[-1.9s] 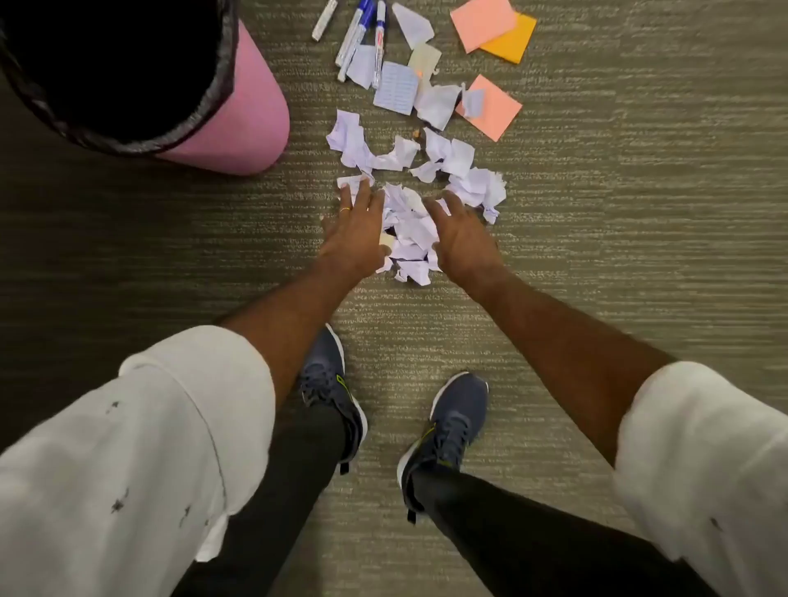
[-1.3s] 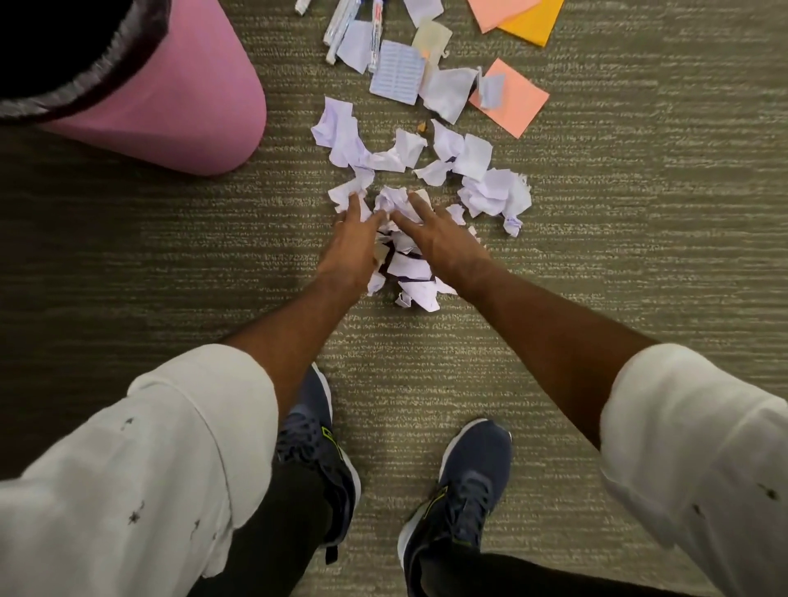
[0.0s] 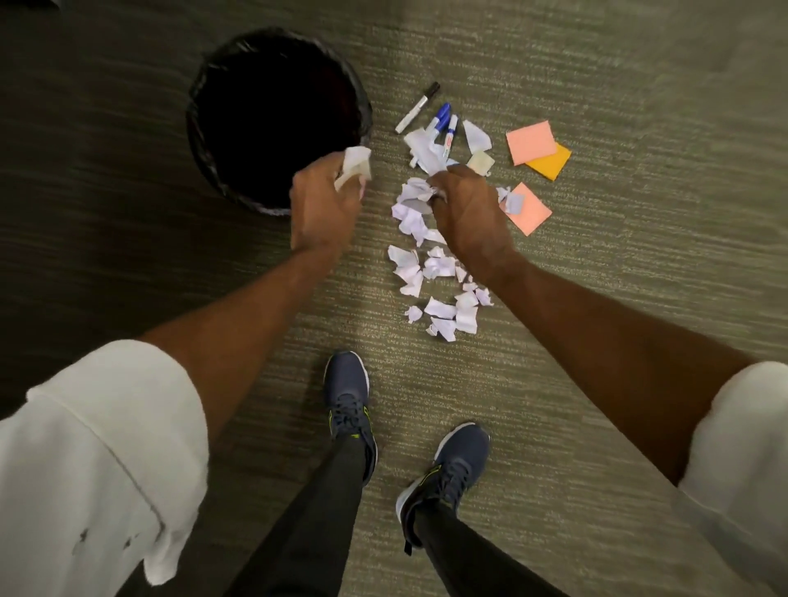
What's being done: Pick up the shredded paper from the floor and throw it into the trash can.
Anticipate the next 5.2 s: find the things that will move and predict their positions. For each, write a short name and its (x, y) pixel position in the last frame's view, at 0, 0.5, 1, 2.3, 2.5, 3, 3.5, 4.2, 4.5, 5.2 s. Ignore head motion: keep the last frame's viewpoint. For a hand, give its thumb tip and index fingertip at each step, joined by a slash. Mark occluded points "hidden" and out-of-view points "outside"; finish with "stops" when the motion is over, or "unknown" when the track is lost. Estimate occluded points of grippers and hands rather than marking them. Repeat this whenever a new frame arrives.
bunch of white paper scraps: (425, 154) (313, 150) (298, 188) (298, 188) (298, 188) (298, 188) (298, 188) (298, 188) (298, 188) hidden
bunch of white paper scraps: (447, 318) (447, 318) (447, 318) (447, 318) (434, 306) (440, 299) (410, 197) (296, 153) (289, 150) hidden
left hand: (357, 174)/(355, 162) (273, 150)/(252, 147) (258, 146)/(249, 134) (416, 309)/(433, 273) (420, 306)/(433, 292) (420, 298)/(425, 293) (388, 212)/(394, 198) (284, 148)/(272, 132) (269, 138)/(261, 117) (440, 271)/(446, 224)
right hand: (447, 196)/(438, 192) (305, 152)/(325, 146) (324, 123)/(334, 119) (455, 330)/(443, 293) (454, 324)/(440, 288) (456, 303)/(451, 292) (441, 207)/(426, 199) (306, 128)/(312, 116) (326, 107)/(321, 99) (494, 272)/(499, 256)

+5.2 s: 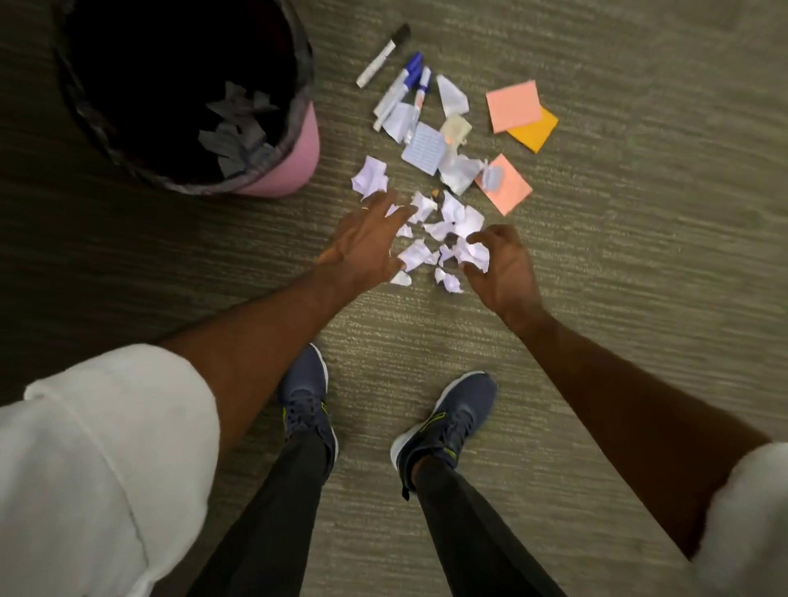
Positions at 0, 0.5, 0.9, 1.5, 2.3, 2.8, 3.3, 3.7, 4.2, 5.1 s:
bunch of white paper scraps: (456, 238) (456, 238) (449, 250) (442, 254) (328, 109) (212, 113) hidden hidden hidden hidden
bunch of pale lilac paper scraps: (371, 179) (371, 179) (371, 179) (371, 179) (371, 179) (371, 179) (371, 179) (371, 179) (371, 179) (386, 197)
left hand: (403, 263)/(411, 205) (415, 303)/(440, 233) (407, 268)/(434, 237) (407, 252)/(409, 258) (249, 92)/(264, 104) (132, 56)/(128, 42) (237, 104)/(230, 64) (379, 281)/(389, 235) (389, 292)/(415, 249) (379, 227)/(389, 200)
right hand: (467, 265)/(473, 245) (455, 295)/(474, 233) (458, 292)/(444, 250) (452, 274)/(446, 254) (326, 127)/(336, 116) (171, 86)/(201, 48) (367, 126)/(369, 113) (466, 291)/(489, 271) (408, 302)/(454, 271) (396, 275)/(396, 245)

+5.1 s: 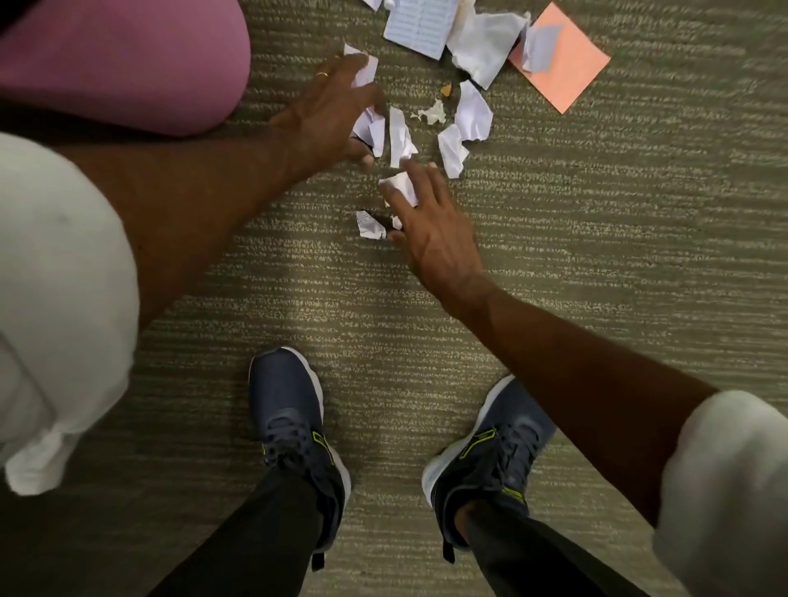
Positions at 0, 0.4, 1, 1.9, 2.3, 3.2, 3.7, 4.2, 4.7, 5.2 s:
bunch of pale lilac paper scraps: (366, 105) (375, 113) (350, 111) outside hidden hidden hidden hidden hidden hidden
bunch of small white paper scraps: hidden hidden (435, 245) (435, 245) (435, 245) (435, 245) (439, 242) (438, 136) (427, 119) outside
left hand: (362, 158)/(373, 110) (370, 146)/(376, 132) (352, 136)/(353, 112) unknown
right hand: (400, 233)/(392, 183) (407, 228)/(393, 200) (423, 159)/(428, 167) unknown

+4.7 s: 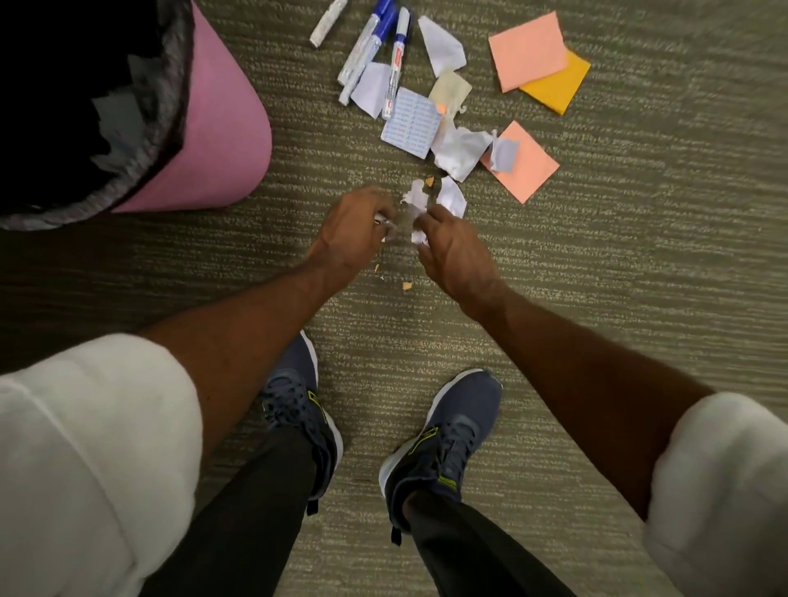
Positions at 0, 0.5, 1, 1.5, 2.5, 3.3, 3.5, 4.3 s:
bunch of small white paper scraps: (412, 212) (303, 102) outside hidden hidden hidden hidden hidden
crumpled white paper scraps: (459, 151) (459, 151) (459, 151) (459, 151) (444, 152) (443, 217) (443, 228) (441, 220)
left hand: (387, 228)/(394, 218) (245, 94)/(244, 84) outside (16, 37)/(36, 12) (419, 213)/(434, 183) (421, 197)/(450, 166) (431, 223)/(448, 179) (374, 203)/(371, 195)
right hand: (425, 241)/(415, 218) (302, 111)/(307, 72) outside (235, 180)/(224, 96) (435, 174)/(450, 113) (434, 228)/(460, 201) (450, 247)/(454, 206) (429, 237)/(433, 219)

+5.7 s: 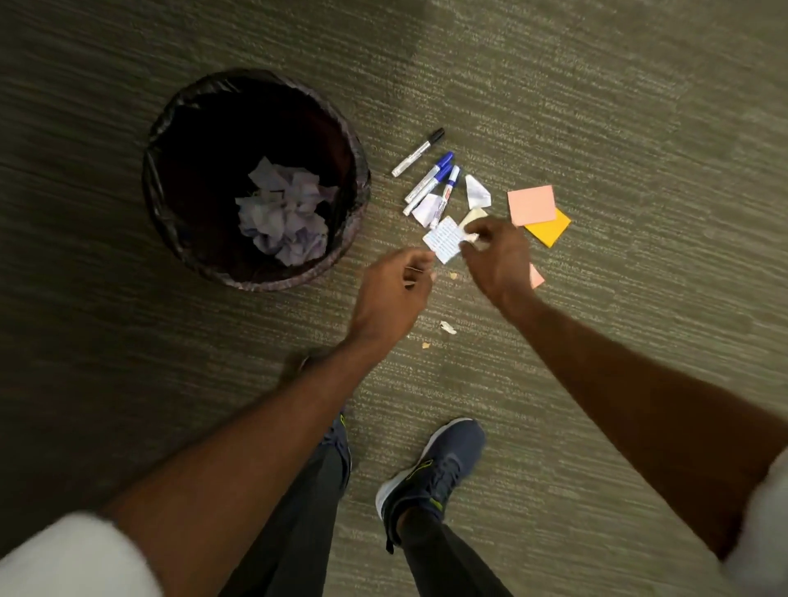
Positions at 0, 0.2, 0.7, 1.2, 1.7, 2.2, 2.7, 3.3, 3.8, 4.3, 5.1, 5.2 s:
white paper scrap: (427, 211) (427, 211) (436, 203) (430, 216) (421, 226) (405, 333) (404, 335) (401, 323) (417, 331) hidden hidden hidden
triangular white paper scrap: (477, 192) (477, 192) (472, 187) (495, 244) (451, 282) (468, 276) (477, 271) (477, 328) (455, 345) (449, 327) (458, 270) (457, 271)
beige paper scrap: (472, 222) (472, 222) (472, 222) (472, 259) (476, 263) (476, 263) (472, 262) (453, 315) (422, 336) (414, 346) (398, 289) (393, 285)
left hand: (430, 273)/(432, 256) (420, 266)/(425, 253) (418, 233)/(439, 200) (424, 220)/(434, 198) (418, 227)/(421, 218) (415, 348)/(415, 328) (410, 333)/(414, 333) (419, 318)/(422, 321) (449, 330)/(441, 339) (437, 356)/(427, 345) (421, 296)/(415, 297) (417, 293)/(412, 293)
right hand: (465, 246)/(468, 233) (502, 238)/(500, 225) (478, 208)/(479, 183) (494, 246)/(498, 243) (449, 287)/(452, 268) (468, 276)/(471, 267) (474, 266)/(485, 251) (468, 327)/(472, 323) (442, 346)/(446, 331) (456, 331)/(451, 320) (456, 270)/(455, 268) (456, 269)/(456, 268)

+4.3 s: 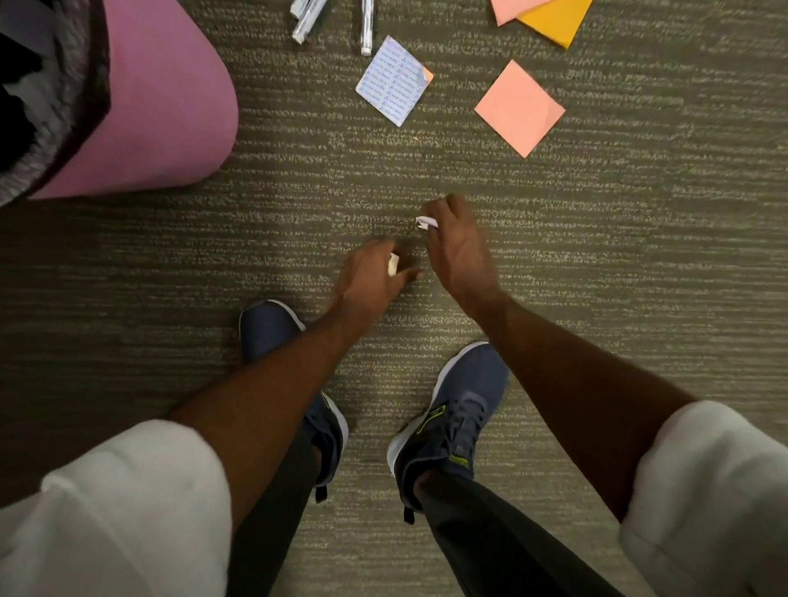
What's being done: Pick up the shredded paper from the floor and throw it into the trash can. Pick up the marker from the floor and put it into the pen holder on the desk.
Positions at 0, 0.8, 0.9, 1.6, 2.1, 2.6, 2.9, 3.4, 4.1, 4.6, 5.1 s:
triangular white paper scrap: (427, 223) (419, 126) (418, 127) (423, 149) (327, 139) outside outside hidden hidden hidden hidden
beige paper scrap: (393, 263) (352, 189) (345, 186) (339, 214) (283, 203) (19, 86) (33, 39) (91, 14) (91, 14) (91, 14) hidden
bunch of white markers with blue and black caps: (313, 15) (313, 15) (313, 15) (313, 15) (313, 15) (313, 15) (313, 15) (313, 15) (313, 15) (313, 15) outside
left hand: (419, 270)/(402, 258) (372, 184)/(366, 189) (366, 182)/(360, 185) (357, 207)/(351, 213) (232, 114)/(241, 147) outside outside outside outside outside outside
right hand: (438, 225)/(428, 211) (414, 123)/(414, 123) (414, 122)/(416, 123) (412, 150)/(414, 147) (294, 142)/(292, 161) outside outside unknown

